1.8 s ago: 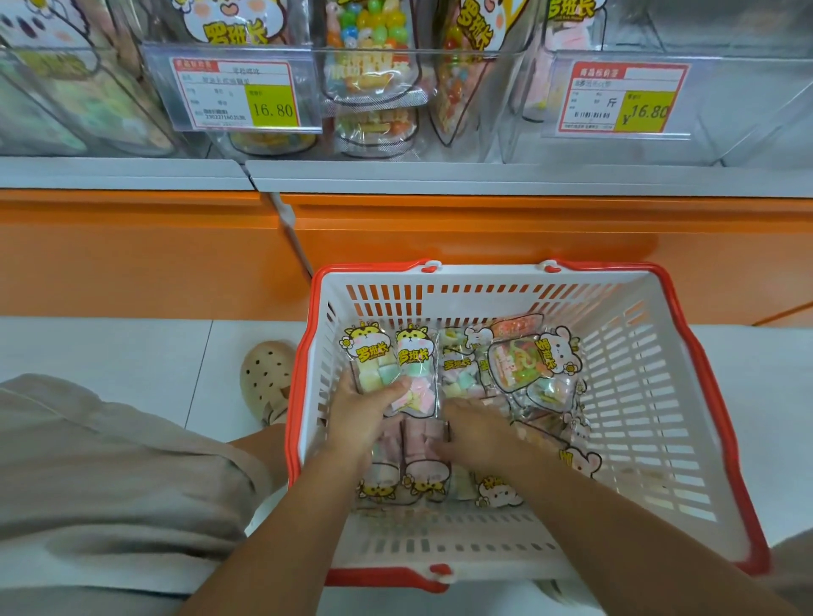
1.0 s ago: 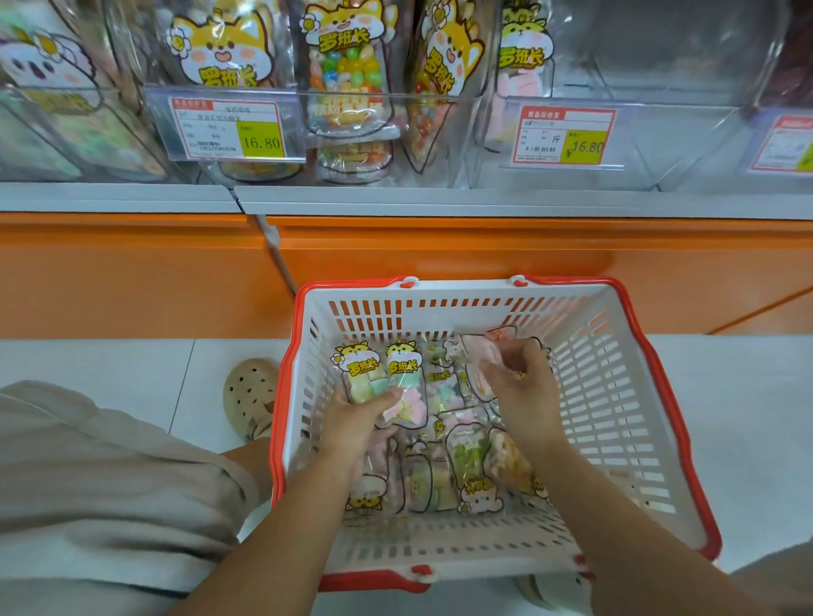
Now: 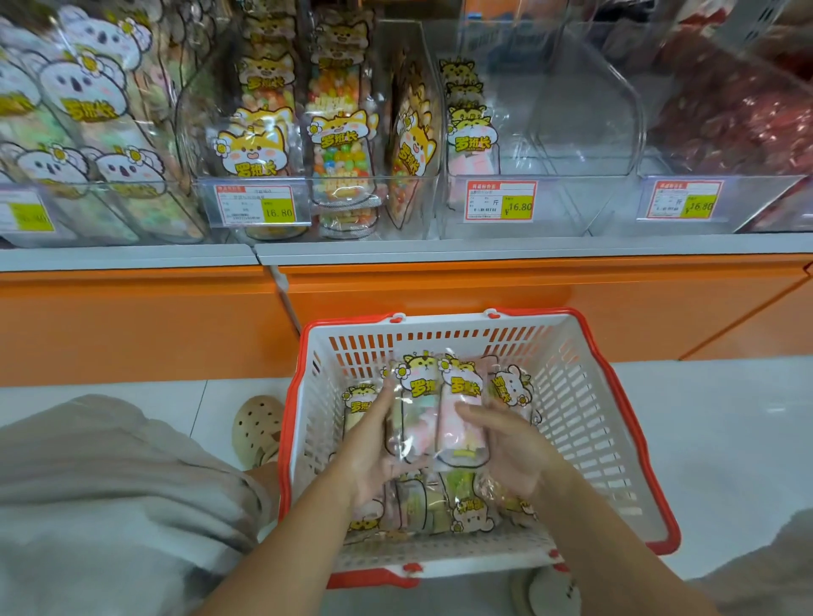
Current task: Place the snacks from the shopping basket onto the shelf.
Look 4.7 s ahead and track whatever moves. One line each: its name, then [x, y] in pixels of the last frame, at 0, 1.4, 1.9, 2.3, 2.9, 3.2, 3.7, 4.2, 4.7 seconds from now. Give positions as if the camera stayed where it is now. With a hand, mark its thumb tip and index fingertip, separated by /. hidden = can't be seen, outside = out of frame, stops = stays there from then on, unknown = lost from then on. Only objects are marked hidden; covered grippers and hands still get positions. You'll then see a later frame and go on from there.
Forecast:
pair of pastel marshmallow packs: [413, 409] [533, 68] hidden hidden hidden hidden hidden hidden hidden
pink marshmallow pack: [462, 411] [621, 60] [486, 160] [486, 164] [479, 165] stops
pink and green marshmallow pack: hidden [364, 401] [364, 401] [364, 401] [364, 401] [364, 401] [368, 407] [369, 425] [384, 428]
left hand: [399, 374]/[411, 388] [512, 88]/[495, 63] [458, 130]/[432, 74] [458, 131]/[434, 75] [459, 131]/[436, 77] [456, 124]/[442, 79] [385, 403]/[388, 384] [363, 434]/[365, 417] [377, 417]/[367, 422]
right hand: [449, 412]/[455, 391] [588, 92]/[565, 89] [485, 156]/[504, 174] [480, 173]/[481, 160] [473, 181]/[479, 166] [547, 105]/[566, 70] [443, 394]/[435, 383] [387, 416]/[401, 407] [395, 415]/[400, 410]

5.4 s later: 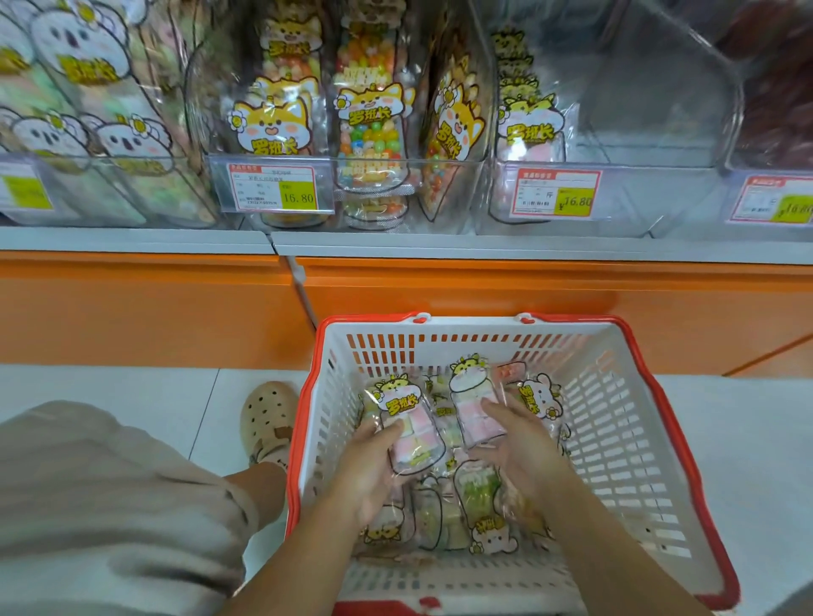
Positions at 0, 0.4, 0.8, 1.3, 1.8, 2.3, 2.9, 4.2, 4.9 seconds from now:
pink and green marshmallow pack: [409, 427] [369, 424] [357, 441] [354, 443] [366, 427] [363, 418] [355, 466] [434, 338] [390, 72]
pink and yellow marshmallow pack: [478, 401] [405, 428] [387, 443] [386, 444] [408, 430] [393, 415] hidden [512, 369] outside
yellow and pink marshmallow pack: hidden hidden [419, 426] [417, 423] [470, 390] [419, 424] [402, 475] hidden hidden
yellow and green marshmallow pack: hidden hidden [379, 393] [379, 393] hidden hidden [376, 406] [554, 375] [714, 15]
left hand: [403, 425]/[406, 412] [414, 428]/[404, 429] [389, 438]/[357, 444] [390, 438]/[363, 444] [409, 431]/[401, 435] [410, 429]/[410, 429] [398, 471]/[373, 466] [493, 316]/[460, 325] [482, 34]/[452, 62]
right hand: [477, 401]/[480, 384] [435, 430]/[411, 415] [438, 459]/[438, 413] [424, 410]/[435, 414] [482, 396]/[490, 410] [453, 413]/[442, 413] [377, 408]/[393, 411] [550, 391]/[536, 387] [703, 7]/outside

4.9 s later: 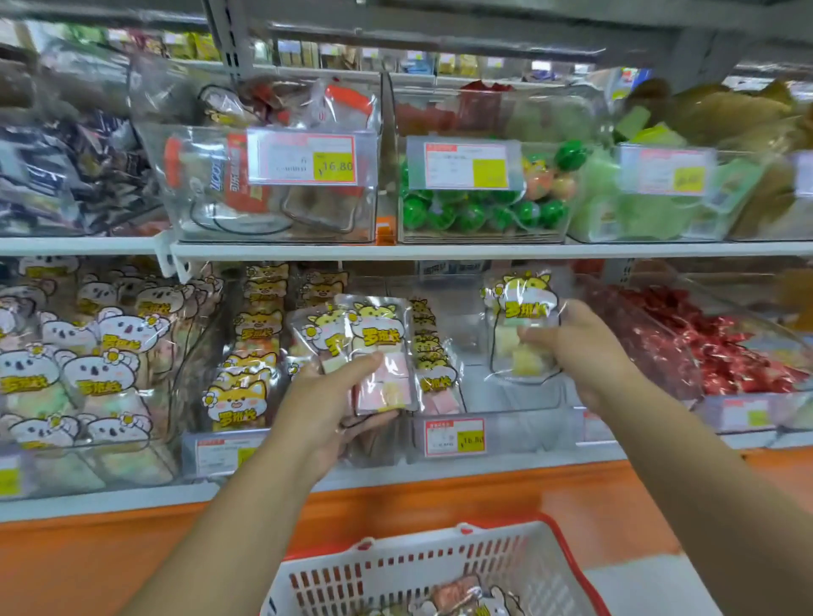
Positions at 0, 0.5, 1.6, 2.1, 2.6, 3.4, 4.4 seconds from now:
pink and green marshmallow pack: [330, 349] [327, 329] [332, 327] [338, 319] hidden hidden hidden
pink and yellow marshmallow pack: [380, 357] [371, 340] [375, 341] [381, 333] [480, 306] [476, 362] [475, 365]
yellow and green marshmallow pack: [522, 328] [464, 321] [460, 329] [453, 309] stops
left hand: [384, 357]/[370, 358] [370, 332]/[368, 332] [375, 330]/[361, 322] [380, 326]/[370, 315] [408, 325]/[387, 291] [409, 350]/[393, 317] outside
right hand: [514, 326]/[528, 318] [467, 327]/[476, 319] [478, 299]/[468, 289] [429, 296]/[424, 308] [481, 295]/[482, 291] [481, 338]/[464, 300] outside

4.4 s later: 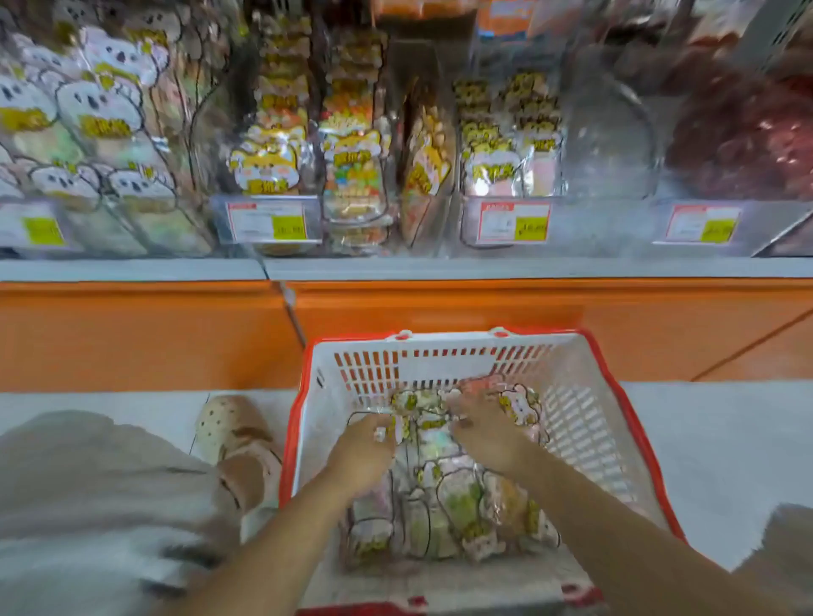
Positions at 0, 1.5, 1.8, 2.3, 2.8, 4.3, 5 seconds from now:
pink and mint marshmallow pack: hidden [406, 467] [406, 441] [403, 427] [389, 427] [388, 417] [442, 343]
pastel marshmallow pack: hidden [441, 449] [452, 432] [480, 429] [413, 444] [413, 431] [477, 356]
mint and pink marshmallow pack: hidden hidden hidden hidden hidden [448, 421] [517, 365]
left hand: [393, 435]/[392, 418] [393, 439]/[388, 424] [383, 411]/[394, 436] [402, 445]/[399, 418] [406, 437]/[403, 422] [422, 418]/[406, 410] [503, 365]/[458, 313]
right hand: [451, 426]/[439, 405] [455, 443]/[448, 432] [487, 426]/[476, 411] [510, 395]/[496, 389] [480, 420]/[464, 416] [464, 419]/[460, 416] [508, 375]/[535, 328]

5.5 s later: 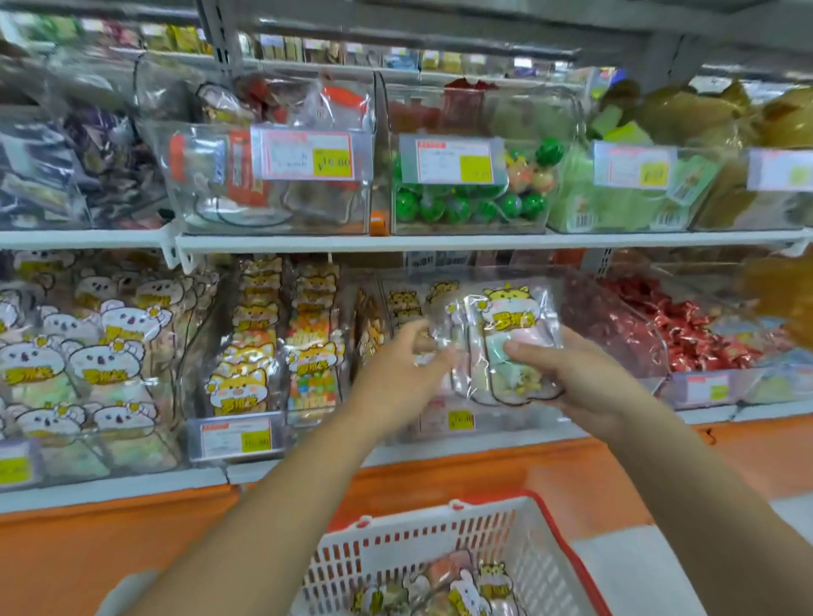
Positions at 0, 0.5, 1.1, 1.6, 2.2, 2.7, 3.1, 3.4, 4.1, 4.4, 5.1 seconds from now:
pink and mint marshmallow pack: [455, 340] [447, 316] hidden hidden hidden hidden hidden hidden hidden hidden hidden
mint and pink marshmallow pack: [514, 345] [466, 349] [481, 372] [477, 375] [482, 385] stops
pink and mint marshmallow pack: [497, 589] [497, 589] [497, 589] [497, 589] [497, 589] [496, 610] outside [499, 614] outside outside [367, 608]
left hand: [459, 345]/[432, 313] [413, 344]/[416, 306] [416, 355]/[427, 342] [412, 356]/[422, 341] [445, 507]/[456, 482] outside outside/[425, 614] outside/[410, 606] outside outside [353, 581]/[368, 588]
right hand: [500, 347]/[505, 328] [457, 354]/[489, 310] [472, 376]/[470, 342] [465, 365]/[453, 330] [482, 514]/[475, 508] outside/[519, 597] [467, 613]/outside [487, 606]/[506, 606] outside outside [422, 604]/[435, 607]

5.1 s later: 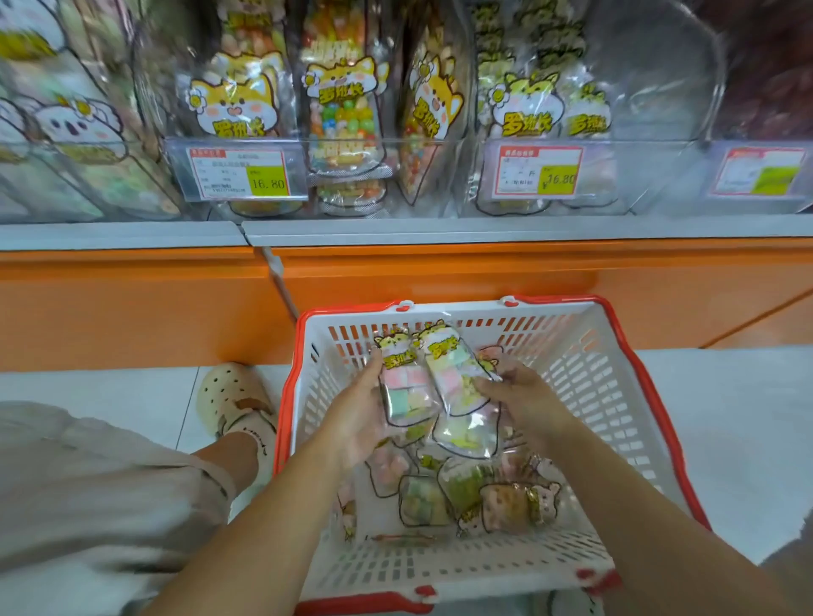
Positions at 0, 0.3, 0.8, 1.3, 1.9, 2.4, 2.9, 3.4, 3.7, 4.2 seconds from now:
pink and mint marshmallow pack: [404, 380] [381, 361] [391, 364] [394, 359] [425, 328] [546, 208] outside outside outside outside
pastel marshmallow pack: [455, 368] [413, 380] [410, 384] [416, 377] [443, 351] [568, 242] outside outside outside outside
pink and yellow marshmallow pack: [465, 429] [437, 441] [432, 384] [477, 375] [467, 417] [553, 349] [612, 24] [496, 48] [499, 42] outside
left hand: [393, 356]/[407, 364] [414, 373]/[397, 366] [414, 365]/[389, 352] [412, 341]/[388, 343] [463, 353]/[405, 329] [605, 179]/[535, 182] outside [489, 30]/outside [497, 24]/outside [455, 198]/[463, 155]
right hand: [463, 382]/[475, 386] [441, 402]/[457, 410] [430, 382]/[412, 364] [471, 366]/[497, 352] [476, 355]/[494, 321] [554, 284]/[552, 242] outside [488, 40]/outside [500, 24]/outside [598, 175]/[595, 150]

